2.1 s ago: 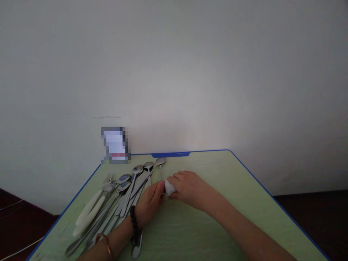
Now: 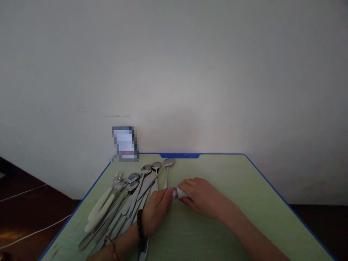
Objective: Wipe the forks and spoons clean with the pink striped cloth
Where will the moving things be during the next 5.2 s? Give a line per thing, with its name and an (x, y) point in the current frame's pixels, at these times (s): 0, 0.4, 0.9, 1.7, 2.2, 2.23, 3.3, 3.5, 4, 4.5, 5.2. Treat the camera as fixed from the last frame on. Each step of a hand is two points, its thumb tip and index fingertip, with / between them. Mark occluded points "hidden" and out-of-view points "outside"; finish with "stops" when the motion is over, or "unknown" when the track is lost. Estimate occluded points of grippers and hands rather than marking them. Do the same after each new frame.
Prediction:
white-handled fork: (175, 194) (178, 191) (184, 194) (185, 198) (185, 200) (185, 200) (187, 193) (188, 193) (189, 195) (189, 199) (189, 199)
pink striped cloth: (182, 193) (185, 191) (194, 194) (207, 207) (208, 209) (208, 209) (208, 203) (209, 204) (211, 205) stops
left hand: (172, 186)/(169, 203) (174, 185)/(169, 202) (177, 188)/(174, 199) (176, 186)/(171, 201) (176, 186)/(173, 204) (176, 187)/(174, 204) (179, 192)/(178, 183) (180, 194)/(179, 183) (180, 193)/(179, 193) (179, 191)/(175, 206) (179, 191)/(174, 208)
right hand: (181, 196)/(181, 194) (187, 197)/(185, 192) (193, 200)/(192, 198) (198, 201)/(191, 205) (197, 202)/(195, 205) (197, 201)/(194, 205) (195, 193)/(193, 201) (196, 194)/(193, 203) (197, 195)/(196, 206) (196, 198)/(197, 211) (195, 197)/(197, 210)

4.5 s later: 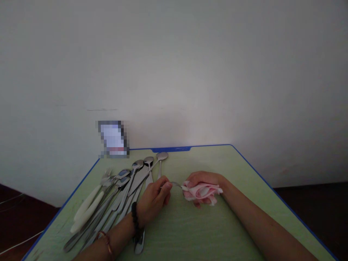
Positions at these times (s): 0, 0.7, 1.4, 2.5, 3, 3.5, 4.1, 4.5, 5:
white-handled fork: (182, 187) (182, 187) (182, 187) (182, 191) (183, 191) (179, 190) (176, 192) (177, 196) (177, 202)
pink striped cloth: (202, 192) (202, 192) (202, 192) (201, 195) (201, 195) (198, 193) (192, 190) (185, 193) (199, 211)
left hand: (172, 180)/(168, 195) (171, 180)/(167, 197) (172, 180)/(168, 196) (174, 182)/(166, 200) (172, 181)/(166, 200) (170, 178)/(161, 199) (171, 179)/(169, 198) (168, 177)/(169, 195) (172, 201)/(168, 211)
right hand: (188, 185)/(189, 197) (187, 185)/(189, 197) (188, 186)/(189, 198) (189, 190)/(189, 197) (188, 188)/(189, 196) (185, 177)/(184, 190) (184, 181)/(181, 187) (173, 173)/(176, 185) (180, 212)/(186, 217)

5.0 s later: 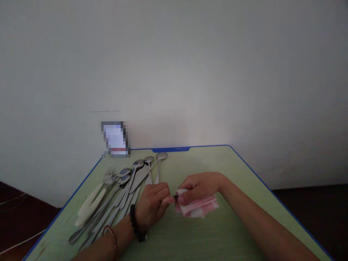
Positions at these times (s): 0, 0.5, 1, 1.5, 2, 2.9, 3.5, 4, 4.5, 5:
white-handled fork: (176, 197) (179, 209) (176, 190) (182, 182) (171, 178) (162, 170) (175, 185) (174, 184) (172, 178) (175, 177)
pink striped cloth: (196, 204) (200, 216) (193, 198) (205, 188) (190, 189) (187, 172) (184, 168) (177, 166) (175, 163) (179, 167)
left hand: (171, 195)/(167, 206) (179, 214)/(171, 215) (173, 185)/(171, 199) (168, 174)/(165, 192) (162, 168)/(167, 174) (164, 170)/(167, 170) (178, 186)/(179, 194) (177, 182)/(178, 189) stops
right hand: (178, 204)/(183, 211) (184, 222)/(186, 216) (178, 199)/(185, 201) (194, 190)/(191, 190) (175, 184)/(178, 189) (186, 153)/(177, 161) (187, 153)/(175, 161) (174, 170)/(171, 160) (175, 162)/(172, 155) (186, 152)/(172, 158)

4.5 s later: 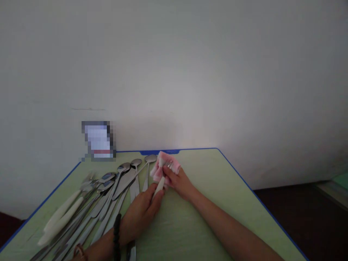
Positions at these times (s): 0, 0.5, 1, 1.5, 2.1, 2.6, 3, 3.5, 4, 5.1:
pink striped cloth: (166, 167) (170, 171) (169, 173) (172, 171) (165, 171) (167, 168) (170, 166) (168, 169) stops
left hand: (164, 190)/(165, 196) (165, 188)/(167, 195) (165, 186)/(167, 195) (164, 185)/(167, 195) (165, 189)/(165, 196) (164, 187)/(164, 196) stops
right hand: (165, 166)/(163, 158) (177, 155)/(163, 161) (168, 171)/(164, 167) (185, 152)/(167, 158) (167, 170)/(165, 169) (171, 162)/(167, 169) (176, 159)/(172, 162) (178, 155)/(169, 161) stops

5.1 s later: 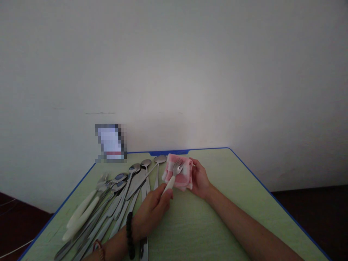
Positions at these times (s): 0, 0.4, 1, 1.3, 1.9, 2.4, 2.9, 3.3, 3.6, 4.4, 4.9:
right hand: (188, 158)/(178, 162) (180, 169)/(172, 165) (181, 168)/(176, 165) (182, 159)/(175, 164) (182, 166)/(176, 166) (192, 155)/(179, 159) (188, 158)/(176, 159) (181, 165)/(177, 165) (179, 170)/(175, 167) (176, 168)/(174, 168) (180, 174)/(174, 163)

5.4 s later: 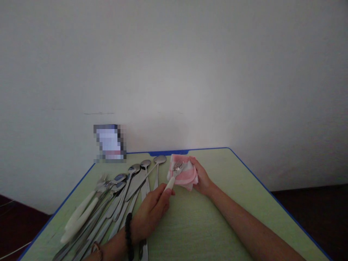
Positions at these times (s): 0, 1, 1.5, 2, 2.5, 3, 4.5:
left hand: (171, 188)/(174, 195) (171, 189)/(173, 197) (171, 189)/(173, 195) (172, 189)/(171, 199) (172, 189)/(171, 200) (172, 191)/(171, 201) (174, 194)/(176, 202)
right hand: (188, 156)/(181, 161) (187, 164)/(178, 159) (182, 172)/(173, 159) (184, 166)/(178, 162) (186, 157)/(178, 161) (187, 158)/(180, 159) (181, 162)/(179, 161)

